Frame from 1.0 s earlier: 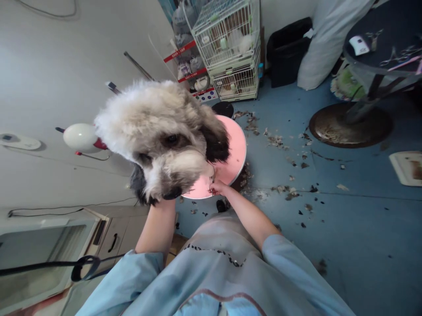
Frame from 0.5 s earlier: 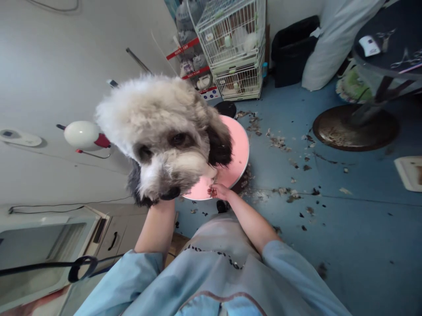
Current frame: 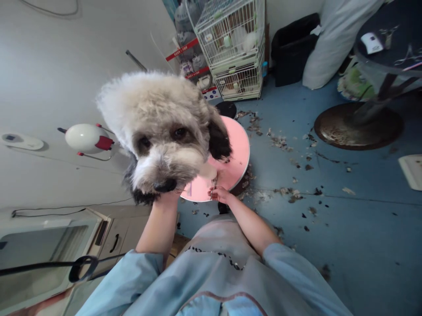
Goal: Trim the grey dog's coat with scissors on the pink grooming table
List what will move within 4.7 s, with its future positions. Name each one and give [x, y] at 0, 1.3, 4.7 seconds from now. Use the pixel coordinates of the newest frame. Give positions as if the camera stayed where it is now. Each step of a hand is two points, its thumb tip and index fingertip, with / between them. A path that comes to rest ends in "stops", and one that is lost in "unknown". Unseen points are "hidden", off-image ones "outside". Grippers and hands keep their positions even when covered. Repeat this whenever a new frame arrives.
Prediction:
metal grooming scissors: [215, 184] [213, 181] [187, 185]
grey fluffy dog: hidden [164, 133] [199, 135]
right hand: [209, 192]/[210, 189] [213, 187]/[211, 182] [189, 188]/[194, 184]

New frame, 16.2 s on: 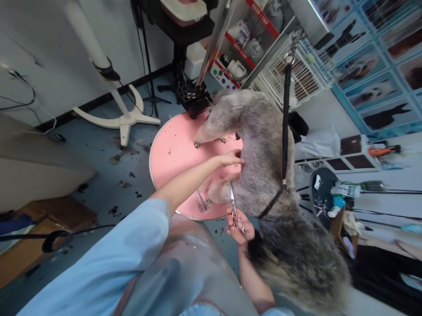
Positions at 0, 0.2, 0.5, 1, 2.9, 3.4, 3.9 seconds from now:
metal grooming scissors: [234, 212] [232, 201] [227, 191] [223, 195] [208, 195] [204, 195] [200, 196]
grey fluffy dog: [270, 171] [270, 168] [269, 163] [269, 167] hidden [268, 165] [269, 166]
right hand: [238, 219]/[228, 209] [236, 211]/[227, 203] [231, 204]/[221, 197] [221, 205]/[218, 196] [206, 202]/[203, 196] [202, 200]/[199, 196] [194, 201]/[195, 197]

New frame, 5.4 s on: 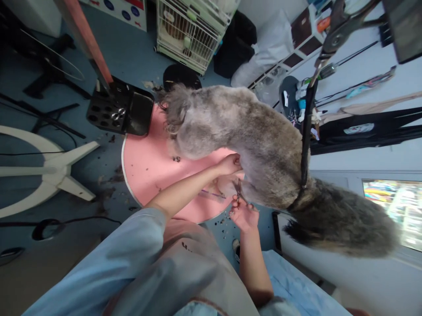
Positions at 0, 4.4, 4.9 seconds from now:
right hand: [244, 203]/[235, 196] [243, 193]/[238, 187] [238, 191]/[232, 186]

